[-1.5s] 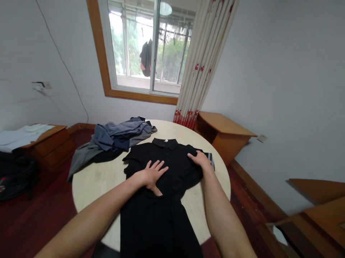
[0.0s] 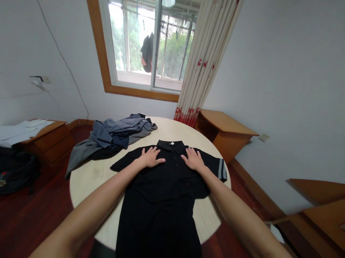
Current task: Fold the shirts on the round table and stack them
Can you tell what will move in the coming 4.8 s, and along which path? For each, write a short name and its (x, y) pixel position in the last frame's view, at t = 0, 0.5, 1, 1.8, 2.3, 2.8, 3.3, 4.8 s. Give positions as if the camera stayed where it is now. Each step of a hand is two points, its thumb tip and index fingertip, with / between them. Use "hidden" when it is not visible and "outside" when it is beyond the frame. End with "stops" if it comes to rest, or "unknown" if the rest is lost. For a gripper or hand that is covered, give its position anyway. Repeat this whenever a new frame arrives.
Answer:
black polo shirt with striped sleeve: (162, 195) (163, 187) (163, 185) (161, 190) (163, 188) (169, 188) (169, 187) (172, 170)
left hand: (164, 160)/(159, 149) (171, 151)/(166, 142) (156, 144)/(153, 137) (155, 155)/(150, 147) (142, 157)/(136, 146) (140, 172)/(140, 154) (147, 150)/(138, 146) (142, 134)/(139, 122)
right hand: (181, 155)/(185, 149) (172, 146)/(177, 140) (189, 145)/(194, 142) (188, 152)/(193, 149) (196, 149)/(203, 147) (199, 149)/(205, 147) (197, 149)/(204, 147) (186, 141)/(191, 140)

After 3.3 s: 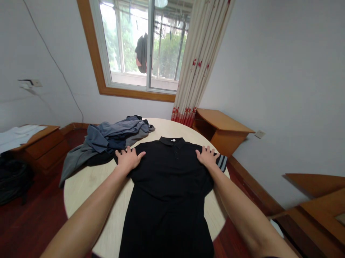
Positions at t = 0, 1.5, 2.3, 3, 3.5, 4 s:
black polo shirt with striped sleeve: (169, 190) (171, 172) (173, 172) (172, 174) (168, 168) (168, 160)
pile of grey and blue shirts: (108, 140) (110, 136) (102, 142) stops
left hand: (146, 153)/(136, 149) (140, 137)/(136, 124) (130, 130)/(123, 127) (165, 144)/(159, 140) (157, 137)/(153, 133) (154, 132)/(150, 128)
right hand: (196, 149)/(202, 147) (184, 142)/(189, 140) stops

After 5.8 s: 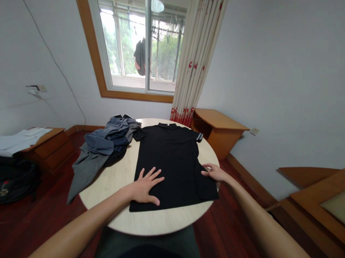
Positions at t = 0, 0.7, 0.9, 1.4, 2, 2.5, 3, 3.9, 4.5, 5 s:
black polo shirt with striped sleeve: (169, 161) (170, 161) (172, 162) (172, 164) (172, 166) (171, 168) (169, 168) (168, 161) stops
left hand: (161, 207)/(166, 178) (162, 208)/(166, 178) (162, 208)/(166, 178) (163, 208)/(168, 178) (160, 162)/(158, 153) (160, 166)/(157, 156) (159, 150)/(156, 144) (160, 143)/(156, 138) stops
right hand: (202, 172)/(201, 167) (202, 172)/(205, 175) (217, 176)/(218, 175) (212, 167)/(212, 164) (189, 155)/(192, 150) (195, 155)/(199, 151) (176, 148)/(179, 144) (175, 138)/(178, 135) (176, 133)/(180, 131) (177, 131)/(179, 129)

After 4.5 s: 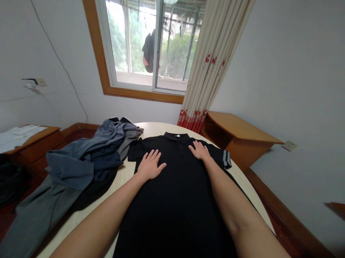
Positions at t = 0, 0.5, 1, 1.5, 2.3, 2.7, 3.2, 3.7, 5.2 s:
black polo shirt with striped sleeve: (175, 186) (174, 188) (174, 189) (173, 187) (176, 190) (178, 192) (178, 194) (178, 197) (180, 200)
right hand: (189, 146)/(193, 142) (190, 142)/(192, 139) (165, 141)/(167, 135) (155, 140)/(157, 136) (167, 145)/(168, 139) (198, 151)/(202, 146) (194, 152)/(198, 147) (177, 162)/(179, 155) (170, 169)/(167, 158)

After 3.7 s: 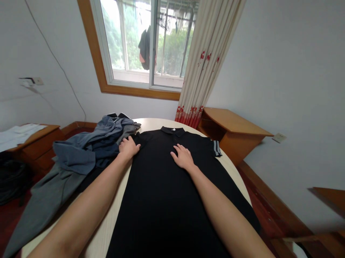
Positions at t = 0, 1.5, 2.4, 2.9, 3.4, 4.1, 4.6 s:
left hand: (139, 145)/(130, 139) (149, 147)/(148, 143) (157, 136)/(153, 129) (156, 140)/(151, 134) (153, 136)/(150, 131) (158, 148)/(153, 140) (159, 150)/(154, 143)
right hand: (172, 152)/(174, 146) (164, 158)/(162, 148) (161, 159)/(159, 152) unknown

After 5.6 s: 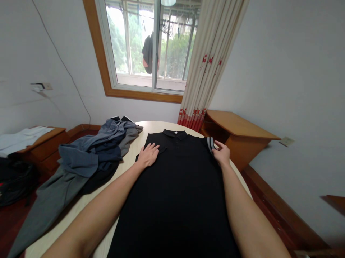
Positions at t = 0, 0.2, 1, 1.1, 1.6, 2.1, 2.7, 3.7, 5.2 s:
black polo shirt with striped sleeve: (175, 185) (175, 185) (174, 185) (174, 185) (174, 184) (173, 180) (172, 173) (173, 183) (180, 187)
left hand: (158, 150)/(159, 146) (158, 149)/(159, 146) (159, 149)/(159, 149) (159, 149)/(159, 147) (161, 154)/(156, 145) (161, 150)/(156, 142) (162, 146)/(158, 137) (141, 172)/(137, 161) (151, 202)/(155, 186)
right hand: (213, 149)/(214, 141) (206, 149)/(207, 141) (195, 151)/(195, 149) (196, 151)/(197, 148) (193, 151)/(196, 146) unknown

